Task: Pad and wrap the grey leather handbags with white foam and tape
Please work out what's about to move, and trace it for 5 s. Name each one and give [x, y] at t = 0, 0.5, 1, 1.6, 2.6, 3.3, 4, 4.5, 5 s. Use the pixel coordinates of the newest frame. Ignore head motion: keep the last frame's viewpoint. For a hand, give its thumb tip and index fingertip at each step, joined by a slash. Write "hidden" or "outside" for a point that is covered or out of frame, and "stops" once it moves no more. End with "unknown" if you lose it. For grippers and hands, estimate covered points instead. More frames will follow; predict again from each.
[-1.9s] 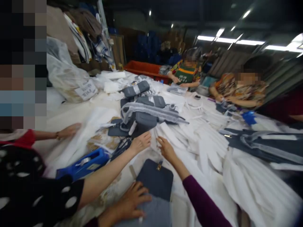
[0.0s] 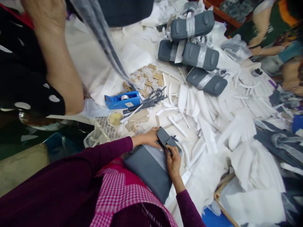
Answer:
left hand: [160, 150]/[166, 141] [155, 149]/[159, 135] [153, 147]/[159, 134] [152, 148]/[159, 133] [155, 141]/[158, 132] [151, 136]/[156, 135] [148, 150]/[154, 145] [147, 150]/[154, 146] [148, 149]/[153, 148]
right hand: [169, 151]/[166, 147] [161, 152]/[160, 150] [160, 152]/[164, 153] [160, 152]/[158, 151] [159, 154]/[156, 148] [163, 162]/[158, 150] stops

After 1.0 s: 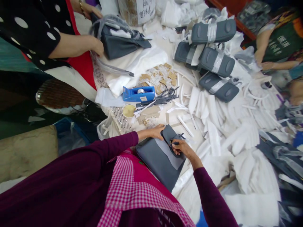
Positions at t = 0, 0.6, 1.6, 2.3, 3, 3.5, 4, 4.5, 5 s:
left hand: [162, 141]/[169, 129] [161, 141]/[169, 129] [164, 135]/[168, 127] [163, 130]/[167, 130] [159, 142]/[165, 138] stops
right hand: [171, 145]/[173, 147] [168, 146]/[167, 145] [168, 148]/[165, 142] [171, 155]/[167, 143] stops

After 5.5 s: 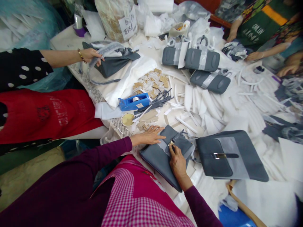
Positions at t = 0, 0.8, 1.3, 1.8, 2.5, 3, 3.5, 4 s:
left hand: [160, 143]/[166, 138] [161, 144]/[166, 142] [160, 142]/[164, 141] [160, 140]/[160, 140] [161, 147]/[164, 142] [162, 151]/[167, 144] [162, 152]/[168, 143] [164, 153]/[169, 143]
right hand: [175, 156]/[170, 145] [175, 157]/[170, 145] [175, 157]/[169, 145] [175, 156]/[169, 145] [175, 157]/[169, 146] [175, 155]/[168, 145] [178, 153]/[175, 145] [186, 158]/[194, 151]

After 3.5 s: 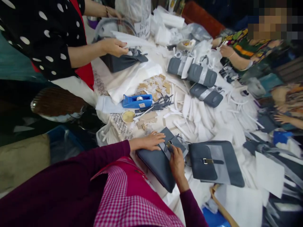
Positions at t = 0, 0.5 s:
right hand: [174, 154]/[171, 145] [180, 159]/[187, 154]

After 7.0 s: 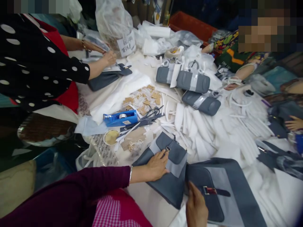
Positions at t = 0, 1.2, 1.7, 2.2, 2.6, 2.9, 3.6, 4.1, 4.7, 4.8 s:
white cloth glove: hidden hidden [235, 89] [204, 113] [188, 153] [174, 167] [165, 164] [176, 162] [170, 159] [168, 160]

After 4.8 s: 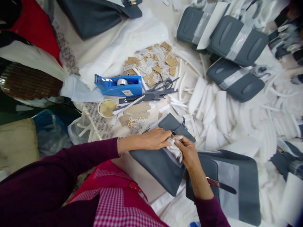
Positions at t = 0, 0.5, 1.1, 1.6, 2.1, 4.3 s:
white cloth glove: [174, 147] [172, 147] [174, 148] [170, 150] [171, 144] [264, 133]
left hand: [172, 145]/[169, 141] [169, 140]/[167, 142] [170, 141]/[170, 140] [167, 141]/[170, 143] [168, 144]/[172, 140] [163, 152]/[175, 149]
right hand: [175, 141]/[173, 140] [174, 140]/[174, 138] [174, 143]/[177, 140] [172, 145]/[171, 139] [170, 146]/[168, 143] [288, 116]/[266, 124]

